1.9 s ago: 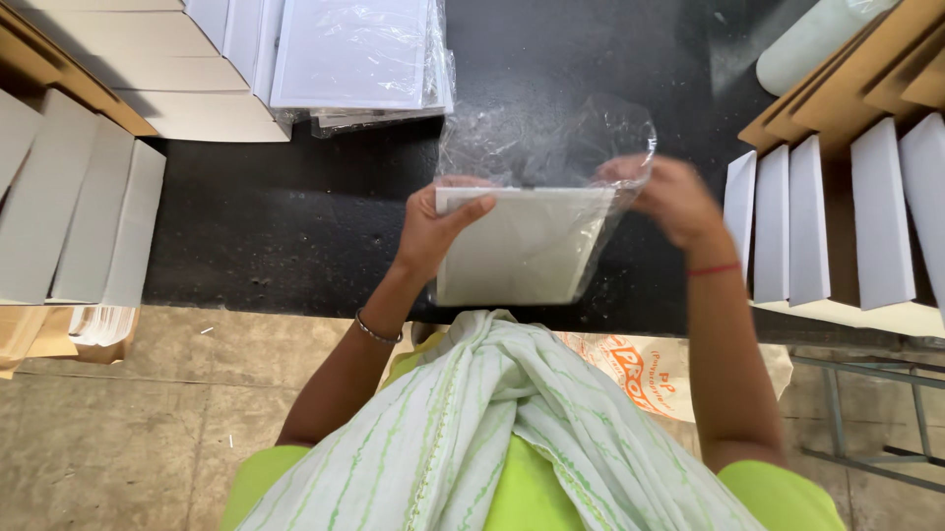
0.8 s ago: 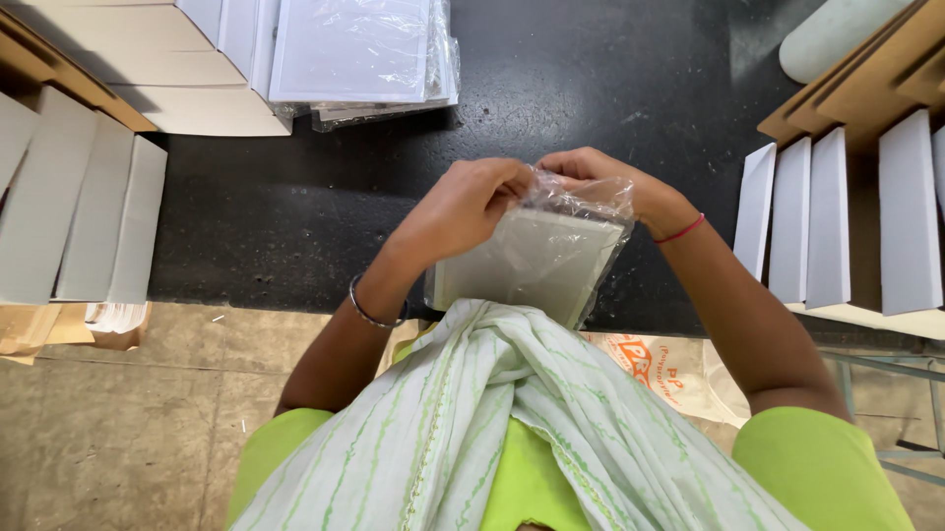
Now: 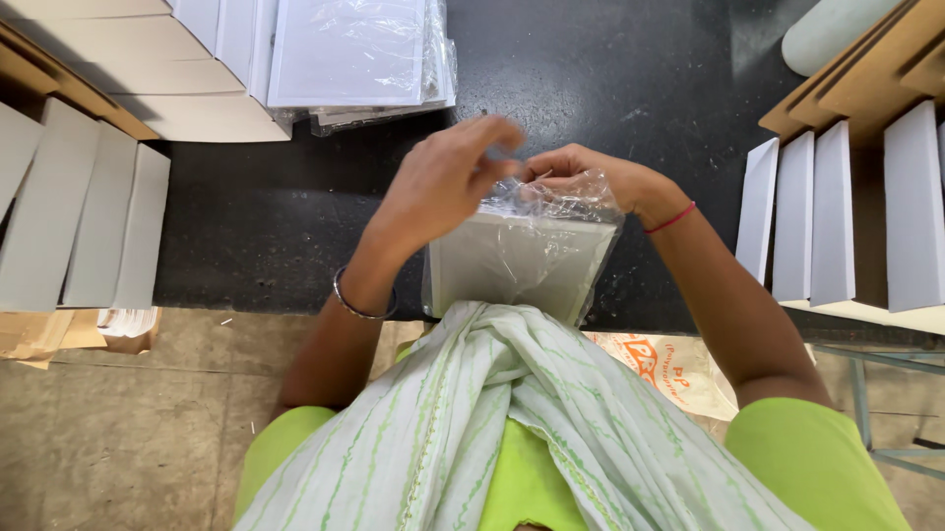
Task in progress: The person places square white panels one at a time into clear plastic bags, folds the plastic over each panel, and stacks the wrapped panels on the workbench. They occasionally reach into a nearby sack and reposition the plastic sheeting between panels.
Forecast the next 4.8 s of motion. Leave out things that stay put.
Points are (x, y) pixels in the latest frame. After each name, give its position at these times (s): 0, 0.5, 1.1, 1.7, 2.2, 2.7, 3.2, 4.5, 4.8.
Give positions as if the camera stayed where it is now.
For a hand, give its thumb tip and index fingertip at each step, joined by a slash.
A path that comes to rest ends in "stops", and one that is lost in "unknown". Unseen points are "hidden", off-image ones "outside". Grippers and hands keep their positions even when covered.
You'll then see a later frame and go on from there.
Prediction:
square white panel wrapped in clear plastic: (520, 265) (521, 270) (536, 262) (474, 144) (359, 12) (339, 41) stops
stack of square white panels: hidden hidden hidden hidden outside outside outside outside (622, 45)
left hand: (509, 171)/(510, 145) (534, 200)/(543, 190) (521, 214)/(529, 199) (365, 198)/(331, 151) (308, 242)/(279, 207) (354, 225)/(335, 197) (374, 222)/(361, 203) (372, 222)/(367, 209) (399, 218)/(399, 203)
right hand: (530, 189)/(528, 201) (537, 192)/(523, 199) (537, 192)/(542, 203) (549, 169)/(552, 127) (377, 77)/(372, 72) (363, 63)/(359, 29) outside outside (663, 49)/(675, 47)

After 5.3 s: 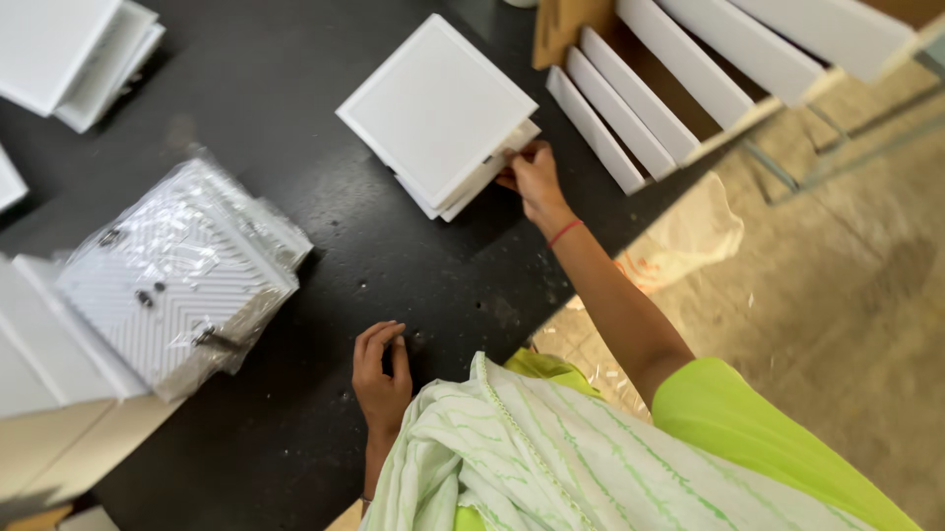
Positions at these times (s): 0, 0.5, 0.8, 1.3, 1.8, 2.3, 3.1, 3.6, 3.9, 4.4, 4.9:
square white panel with black clips: (437, 109) (439, 129) stops
white sack with orange print: (676, 243) (676, 243) (676, 243) (692, 268) (722, 305) (858, 319) (836, 330) (802, 275) (767, 258) (761, 257) hidden
bunch of clear plastic bags: hidden hidden hidden hidden hidden hidden hidden hidden (741, 263) (833, 218) (823, 259)
left hand: (399, 337)/(400, 325) (398, 326)/(404, 317) (458, 328)/(465, 320) (699, 300)/(703, 267) (672, 276)/(694, 254) (762, 310)/(776, 270) (803, 342)/(823, 306) (748, 254)/(777, 187) (699, 298)/(698, 243) (771, 271)/(701, 233) (779, 252)/(729, 198)
right hand: (505, 142)/(513, 141) (545, 259)/(547, 252) (655, 255)/(667, 238) (678, 327)/(658, 325) (707, 373)/(697, 368) (674, 326)/(705, 280) (686, 280)/(692, 260) (717, 225)/(702, 212) (744, 223)/(740, 208) (860, 230)/(859, 216) (831, 258)/(812, 237)

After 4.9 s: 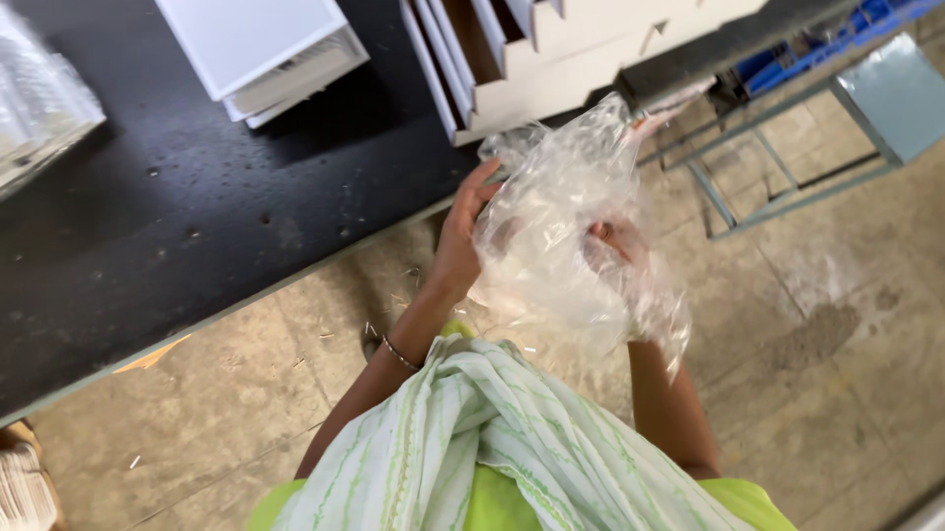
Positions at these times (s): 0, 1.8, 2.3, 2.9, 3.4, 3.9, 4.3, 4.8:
clear plastic bag: hidden (178, 213) (215, 221) (209, 232) (173, 242) (193, 260) (207, 243) (166, 246)
left hand: (516, 211)/(487, 148) (140, 237)/(83, 231) (183, 257)/(131, 236) (127, 292)/(85, 280) (244, 346)/(245, 346) (292, 332)/(308, 318) (116, 276)/(90, 281) (53, 318)/(33, 321)

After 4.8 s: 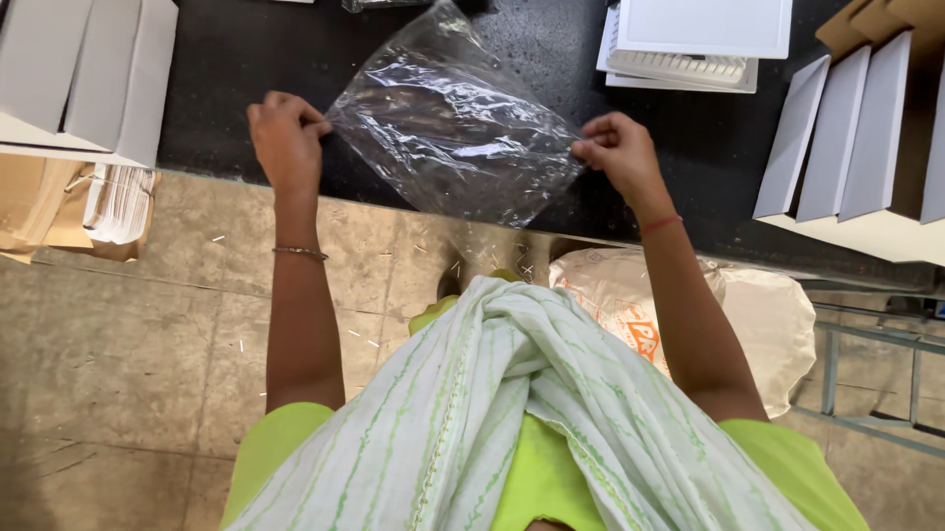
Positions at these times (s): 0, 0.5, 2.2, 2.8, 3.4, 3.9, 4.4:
square white panel with black clips: (704, 21) (704, 21) (734, 63) (629, 233) (593, 181) (577, 191) (545, 144)
clear plastic bag: (450, 125) (434, 114) (447, 123) (436, 118) (425, 131) (438, 145) (557, 152)
left hand: (330, 123)/(320, 118) (506, 227)/(502, 177) (523, 204)/(507, 189) (495, 166)/(491, 161) (474, 208)/(510, 161) (517, 207)/(543, 156) (587, 261)/(611, 192)
right hand: (570, 144)/(579, 130) (554, 119)/(567, 108) outside (693, 206)/(679, 205) (658, 173)/(644, 175) (633, 179)/(620, 186) (591, 155)/(584, 157)

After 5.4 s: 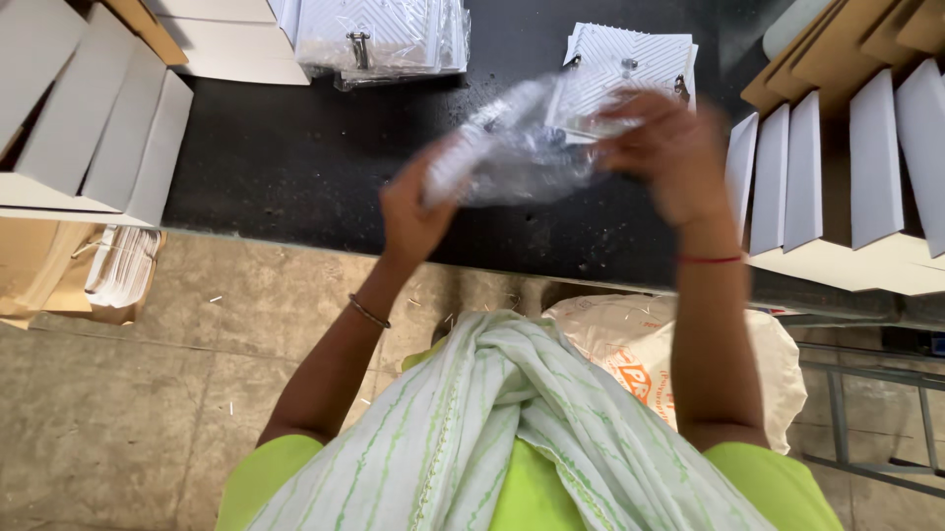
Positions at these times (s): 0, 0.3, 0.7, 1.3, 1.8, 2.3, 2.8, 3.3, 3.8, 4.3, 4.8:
square white panel with black clips: (502, 145) (512, 210) (535, 266) (537, 278) (534, 282) (526, 286) (539, 293) (558, 288) (563, 287) (591, 274) (572, 226)
clear plastic bag: (520, 145) (512, 194) (549, 245) (548, 260) (545, 269) (535, 274) (547, 283) (565, 282) (564, 283) (592, 271) (573, 227)
left hand: (460, 181)/(450, 147) (466, 163)/(464, 150) (501, 199)/(498, 200) (507, 193)/(497, 190) (536, 202)/(537, 193) (533, 225)/(542, 190) (548, 245)/(554, 239) (649, 258)/(669, 204) (582, 229)/(593, 227) (595, 256)/(596, 222) (517, 214)/(492, 166)
right hand: (637, 120)/(628, 119) (613, 148)/(599, 142) (561, 203)/(557, 195) (572, 198)/(566, 193) (563, 212)/(556, 200) (549, 211)/(540, 218) (558, 214)/(544, 223) (571, 213)/(559, 210) (563, 211)/(552, 224) (587, 206)/(578, 214) (603, 164)/(590, 152)

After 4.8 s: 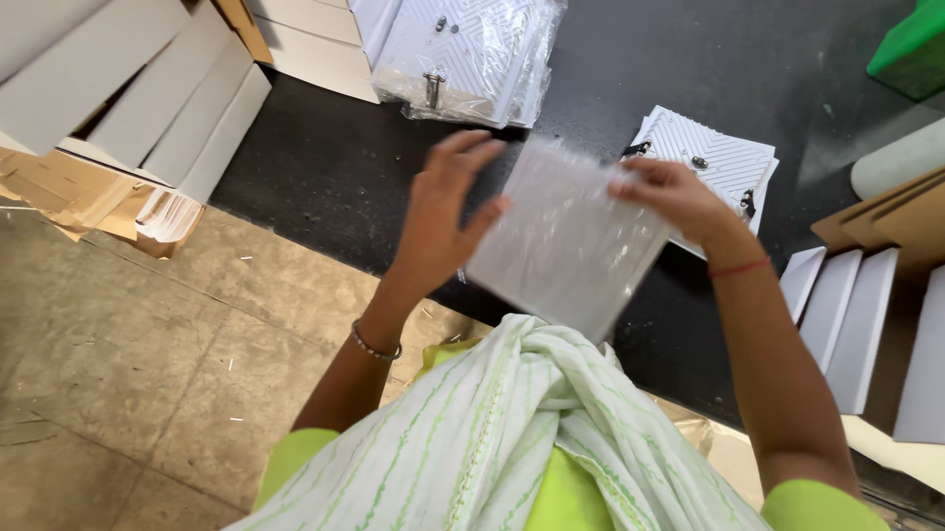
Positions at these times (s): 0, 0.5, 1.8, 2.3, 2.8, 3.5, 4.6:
square white panel with black clips: (569, 239) (487, 16) (427, 13) (427, 13) (427, 13) hidden hidden
clear plastic bag: (569, 239) (486, 19) (426, 19) (426, 19) (426, 19) hidden hidden
clear plastic bag: hidden hidden hidden outside (614, 262) (500, 271) (486, 223)
left hand: (503, 203)/(491, 149) (442, 98)/(401, 64) (367, 107)/(338, 102) (508, 210)/(491, 161) (460, 203)/(474, 200) (412, 199)/(408, 200) (393, 226)/(391, 228)
right hand: (614, 185)/(608, 172) (552, 9)/(570, 9) unknown

